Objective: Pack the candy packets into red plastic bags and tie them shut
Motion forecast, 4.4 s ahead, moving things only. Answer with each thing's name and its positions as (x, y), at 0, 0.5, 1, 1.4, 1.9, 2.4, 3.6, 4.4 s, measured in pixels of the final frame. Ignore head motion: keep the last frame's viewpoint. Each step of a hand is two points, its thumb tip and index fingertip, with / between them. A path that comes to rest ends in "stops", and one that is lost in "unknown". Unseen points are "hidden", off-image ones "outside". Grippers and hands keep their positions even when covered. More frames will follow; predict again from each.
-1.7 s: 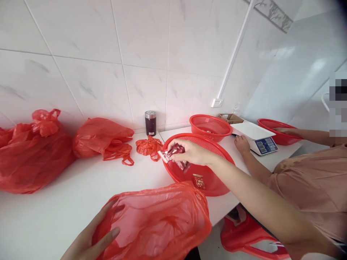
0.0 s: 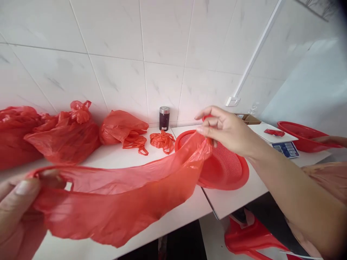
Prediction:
red plastic bag: (122, 202) (134, 199) (100, 219) (114, 201) (128, 211) (124, 190) (133, 186) (124, 183)
right hand: (194, 137)/(190, 130) (162, 128)/(163, 123) (127, 146)/(129, 140) (132, 149)/(123, 145) (139, 157)/(149, 166) (152, 162)/(156, 169) (151, 170)/(153, 175) (158, 165)/(159, 171)

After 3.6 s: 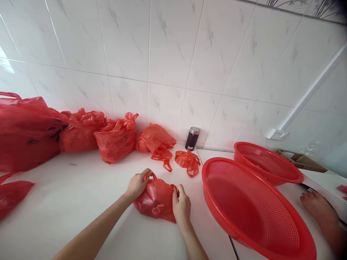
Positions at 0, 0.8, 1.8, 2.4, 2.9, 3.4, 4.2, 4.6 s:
red plastic bag: (156, 199) (150, 194) (53, 203) (28, 193) (28, 193) (28, 193) (28, 193) hidden
red plastic bag: (188, 161) (188, 161) (188, 161) (188, 161) (188, 161) (188, 155) (172, 209) (201, 206)
red plastic colander basket: (256, 209) (256, 209) (256, 209) (256, 209) (250, 200) (245, 189) (230, 167) (230, 167)
right hand: (175, 189)/(175, 195) (183, 186)/(182, 193) (176, 189)/(179, 191) (173, 191)/(175, 193) (258, 257)/(256, 258) (245, 231)/(243, 226) (190, 218)/(184, 211) (221, 196)/(218, 198)

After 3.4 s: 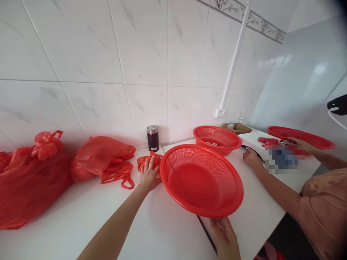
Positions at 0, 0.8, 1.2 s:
red plastic bag: (149, 162) (132, 247) (160, 228)
red plastic colander basket: (201, 180) (183, 164) (183, 164)
left hand: (161, 178)/(161, 166) outside outside
right hand: (212, 219)/(211, 211) (159, 241)/(150, 237) (181, 201)/(180, 202)

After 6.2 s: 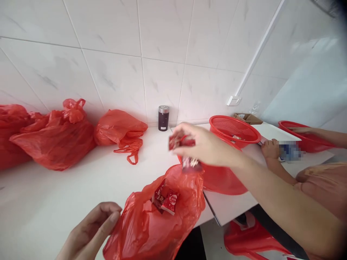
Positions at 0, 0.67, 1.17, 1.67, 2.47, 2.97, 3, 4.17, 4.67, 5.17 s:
red plastic bag: hidden (156, 229) hidden hidden hidden outside outside (104, 228) (118, 210) (116, 216)
bunch of red candy packets: (166, 199) (158, 202) hidden hidden hidden hidden hidden hidden hidden hidden
bunch of red candy packets: (183, 148) (174, 211) hidden hidden hidden hidden hidden hidden hidden hidden
right hand: (176, 165)/(169, 156) (198, 192)/(192, 174) (184, 136)/(196, 130) (67, 192)/(89, 164) (133, 171)/(121, 167) (143, 167)/(139, 174) (139, 171)/(135, 176) (135, 184)/(133, 191) (145, 177)/(144, 182) (157, 170)/(153, 174)

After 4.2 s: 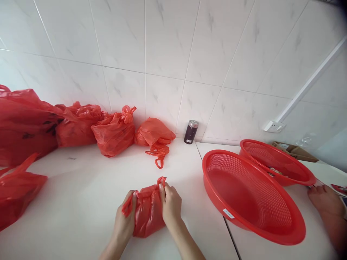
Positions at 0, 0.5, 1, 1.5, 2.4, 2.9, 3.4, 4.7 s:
red plastic bag: (147, 211) (151, 202) (151, 207) (159, 208) (21, 213) (77, 184) stops
red plastic bag: (158, 152) (158, 152) (158, 152) (158, 152) (158, 152) (158, 152) (159, 153) (176, 212)
red plastic colander basket: (252, 196) (252, 196) (252, 196) (252, 196) (252, 196) (252, 196) (240, 173) (224, 161)
left hand: (136, 193)/(137, 205) (133, 202)/(142, 200) (129, 195)/(132, 204) (113, 182)/(114, 170) (35, 178)/(29, 179) (139, 178)/(138, 176) (162, 168)/(163, 162) (164, 186)/(157, 200)
right hand: (163, 185)/(159, 192) (170, 182)/(167, 187) (182, 179)/(177, 182) (181, 178)/(174, 179) (176, 181)/(174, 181) (199, 218)/(195, 217) (240, 212)/(241, 201) (189, 201)/(190, 192)

